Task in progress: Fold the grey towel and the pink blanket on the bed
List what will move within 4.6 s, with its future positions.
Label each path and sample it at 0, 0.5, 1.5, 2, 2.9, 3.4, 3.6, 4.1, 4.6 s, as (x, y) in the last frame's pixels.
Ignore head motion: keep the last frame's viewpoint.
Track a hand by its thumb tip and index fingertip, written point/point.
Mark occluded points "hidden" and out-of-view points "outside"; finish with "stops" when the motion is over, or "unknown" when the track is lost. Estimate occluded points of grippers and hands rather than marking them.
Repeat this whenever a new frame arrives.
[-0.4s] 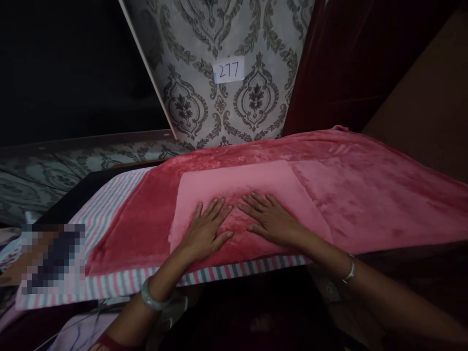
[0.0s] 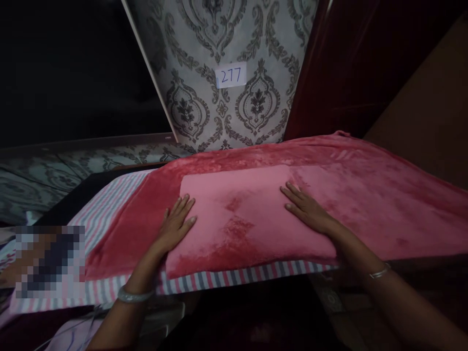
left hand: (192, 216)/(193, 200) (226, 194)/(226, 180) (201, 179)/(197, 178) (236, 229)/(233, 203) (189, 228)/(188, 211) (217, 265)/(222, 232) (201, 263)/(198, 228) (239, 240)/(240, 210) (210, 194)/(205, 182)
right hand: (285, 204)/(279, 189) (241, 194)/(235, 182) (267, 173)/(269, 169) (245, 226)/(239, 206) (297, 208)/(289, 191) (277, 252)/(265, 227) (300, 240)/(291, 217) (251, 232)/(240, 209) (264, 187)/(266, 175)

